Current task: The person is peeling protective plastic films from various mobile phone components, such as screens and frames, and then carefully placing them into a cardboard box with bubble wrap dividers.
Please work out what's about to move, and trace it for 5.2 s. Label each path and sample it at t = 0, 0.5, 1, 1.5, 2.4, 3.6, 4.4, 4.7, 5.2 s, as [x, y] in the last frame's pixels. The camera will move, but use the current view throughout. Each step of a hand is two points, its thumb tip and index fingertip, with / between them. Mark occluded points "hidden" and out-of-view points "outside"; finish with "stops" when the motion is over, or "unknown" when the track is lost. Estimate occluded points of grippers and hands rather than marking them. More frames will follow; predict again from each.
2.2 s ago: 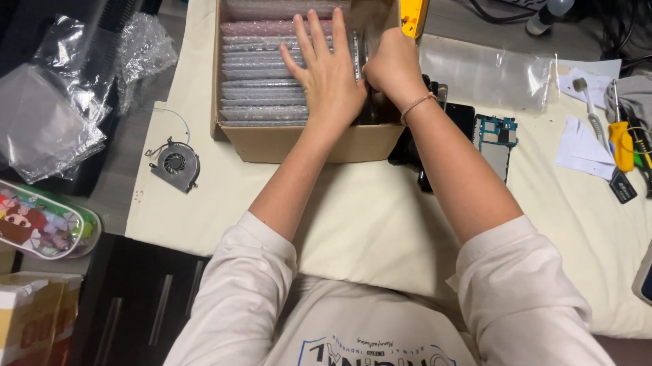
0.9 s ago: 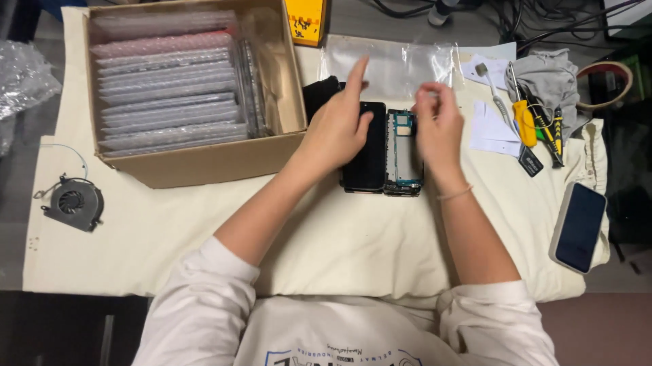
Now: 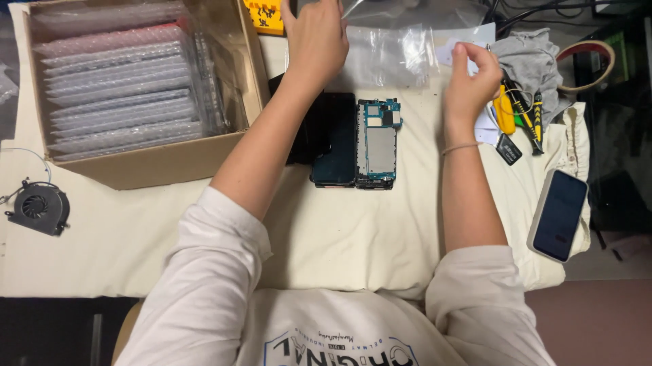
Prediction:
blue phone circuit board: [379, 116] [379, 116] [379, 116] [374, 122] [429, 103] [422, 121] [371, 146] [364, 152] [360, 160]
clear plastic bag: [407, 36] [377, 184] [321, 256] [318, 220] [318, 218] [318, 225] [319, 231] stops
left hand: [326, 31]/[337, 16] [320, 267]/[304, 211] [325, 197]/[325, 167] [317, 155]/[329, 148] [326, 165]/[330, 151] [327, 183]/[336, 158] [335, 179]/[343, 145] [334, 172]/[338, 139] [329, 175]/[330, 139]
right hand: [461, 49]/[455, 50] [430, 163]/[429, 155] [333, 187]/[329, 181] [388, 121]/[397, 113] [447, 120]/[461, 111] [442, 129]/[459, 116] [394, 148]/[410, 132] [384, 154]/[398, 138] [378, 163]/[389, 147]

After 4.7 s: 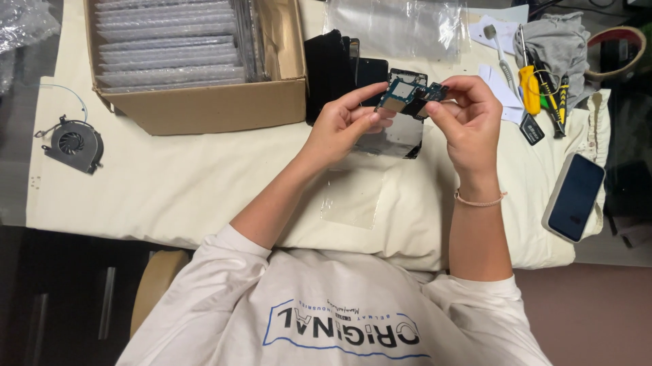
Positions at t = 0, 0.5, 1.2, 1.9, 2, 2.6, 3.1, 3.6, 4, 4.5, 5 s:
blue phone circuit board: [410, 98] [406, 104] [402, 109] [382, 138] [381, 141] [397, 156] [410, 170] [376, 142] [376, 160] stops
clear plastic bag: [362, 171] [359, 170] [361, 171] [371, 159] [371, 159] [404, 151] [415, 146] [362, 126] [378, 142] [377, 155] [379, 155]
left hand: [379, 115]/[386, 82] [376, 115]/[379, 80] [375, 114]/[380, 80] [370, 106]/[375, 76] [371, 106]/[377, 76] [384, 160]/[378, 87] [391, 157]/[396, 140] [343, 132]/[339, 117] [308, 128]/[309, 123] [299, 129]/[296, 131] [312, 135]/[313, 137]
right hand: [428, 101]/[445, 86] [423, 108]/[435, 93] [420, 109]/[430, 99] [420, 122]/[430, 106] [426, 121]/[434, 109] [465, 136]/[478, 125] [472, 122]/[491, 107] [449, 150]/[446, 144] [456, 152]/[455, 146] [454, 170]/[463, 168] [451, 163]/[445, 165]

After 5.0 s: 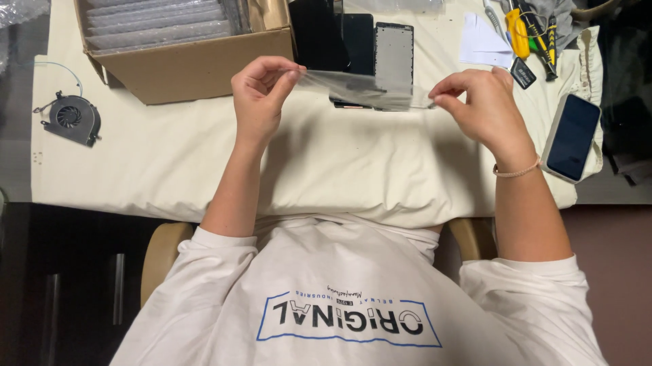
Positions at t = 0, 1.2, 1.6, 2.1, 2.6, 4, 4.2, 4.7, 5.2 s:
blue phone circuit board: [363, 94] hidden [341, 90] [345, 93] [340, 96] [354, 116] [358, 116] [386, 80] [350, 74]
clear plastic bag: [365, 90] [353, 67] [344, 72] [336, 71] [348, 79] [352, 122] [354, 120] [358, 84] [326, 69]
left hand: [295, 68]/[297, 71] [364, 31]/[367, 23] [364, 42]/[351, 17] [321, 84]/[327, 78] [316, 72]/[295, 60] [336, 102]/[338, 97] [357, 104]/[338, 94] [305, 72]/[308, 69] [267, 53]/[278, 58]
right hand: [438, 97]/[432, 101] [389, 124]/[400, 71] [356, 86]/[359, 81] [366, 82]/[363, 78] [386, 82]/[397, 81] [381, 110]/[380, 86] [357, 111]/[354, 95] [408, 61]/[408, 54] [385, 62]/[385, 58]

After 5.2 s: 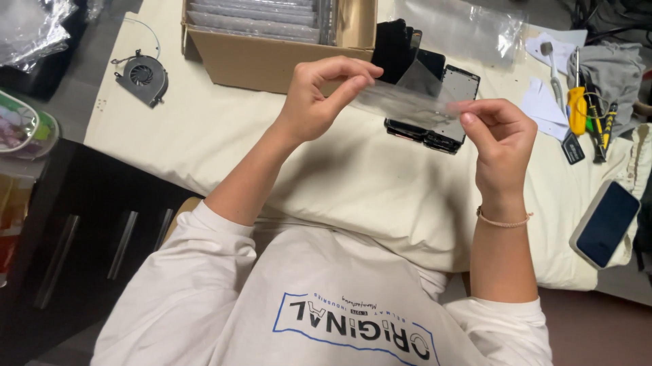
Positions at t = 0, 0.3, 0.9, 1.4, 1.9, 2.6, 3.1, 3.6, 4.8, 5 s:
blue phone circuit board: [428, 115] [414, 132] outside hidden hidden outside [350, 6] stops
clear plastic bag: [405, 104] [386, 141] outside [334, 37] [335, 47] [354, 2] [349, 14] stops
clear plastic bag: [461, 30] [461, 30] [461, 30] [461, 30] [461, 30] [459, 21] outside [449, 117] [378, 162] [385, 165]
black phone screen panel: [390, 46] [390, 46] [390, 46] [390, 46] [390, 46] [390, 46] [390, 46] [390, 46] [466, 32] [527, 49]
left hand: [365, 79]/[372, 85] [353, 88]/[381, 54] outside outside outside outside [506, 45]/outside [454, 51]/[466, 43] [390, 104]/[395, 99] [407, 110]/[411, 104]
right hand: [465, 113]/[465, 109] [427, 96]/[424, 96] outside outside [560, 10]/outside [524, 34]/[515, 39] [530, 19]/[525, 18] [541, 30]/[527, 21] [509, 51]/[518, 48] [574, 75]/[581, 75]

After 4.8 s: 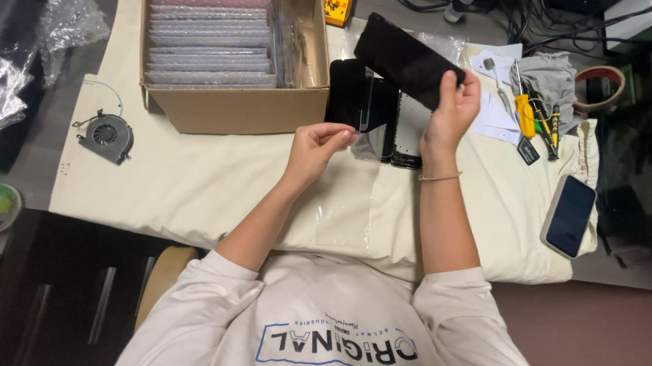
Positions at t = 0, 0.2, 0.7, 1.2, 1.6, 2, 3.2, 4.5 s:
clear plastic bag: [348, 188] [356, 190] [357, 196] [363, 199] [353, 181] [353, 187] [360, 186] [362, 182]
black phone screen panel: [410, 61] [460, 77] [418, 125] [419, 97] [468, 85] [458, 85] [443, 90] [393, 147]
left hand: [350, 133]/[355, 128] [366, 138]/[370, 131] [366, 105]/[376, 95] [383, 131]/[373, 109] [349, 127]/[334, 123] [355, 132]/[348, 132] [382, 141]/[382, 130] [376, 125]/[382, 117]
right hand: [452, 73]/[459, 70] [506, 94]/[512, 94] [453, 161]/[463, 165] [448, 104]/[448, 102] [494, 95]/[498, 96] [484, 94]/[487, 96] [473, 89]/[476, 89] [422, 118]/[426, 105]

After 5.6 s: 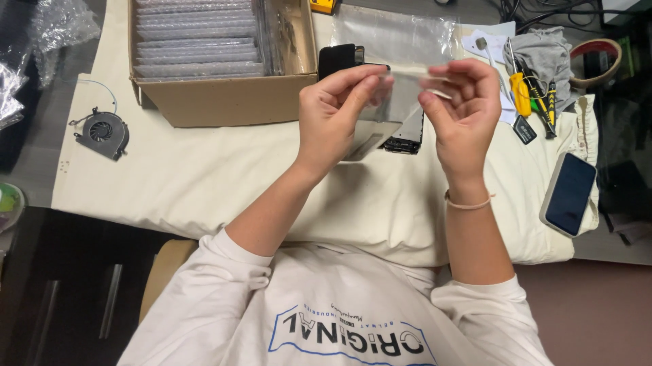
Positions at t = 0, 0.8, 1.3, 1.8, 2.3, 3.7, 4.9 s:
clear plastic bag: [382, 112] [397, 129] [382, 131] [386, 129] [385, 132] [382, 153] [371, 169]
black phone screen panel: [372, 137] [369, 155] [376, 152] [376, 154] [376, 155] [382, 155] [371, 170]
left hand: [373, 81]/[383, 70] [369, 137]/[367, 121] [357, 127]/[349, 109] [358, 120]/[350, 95] [360, 139]/[363, 128] [333, 143]/[339, 140] [358, 158]/[360, 162]
right hand: [421, 94]/[446, 79] [375, 144]/[380, 128] [416, 120]/[410, 113] [422, 121]/[434, 100] [419, 120]/[416, 115] [430, 153]/[428, 148] [387, 166]/[382, 162]

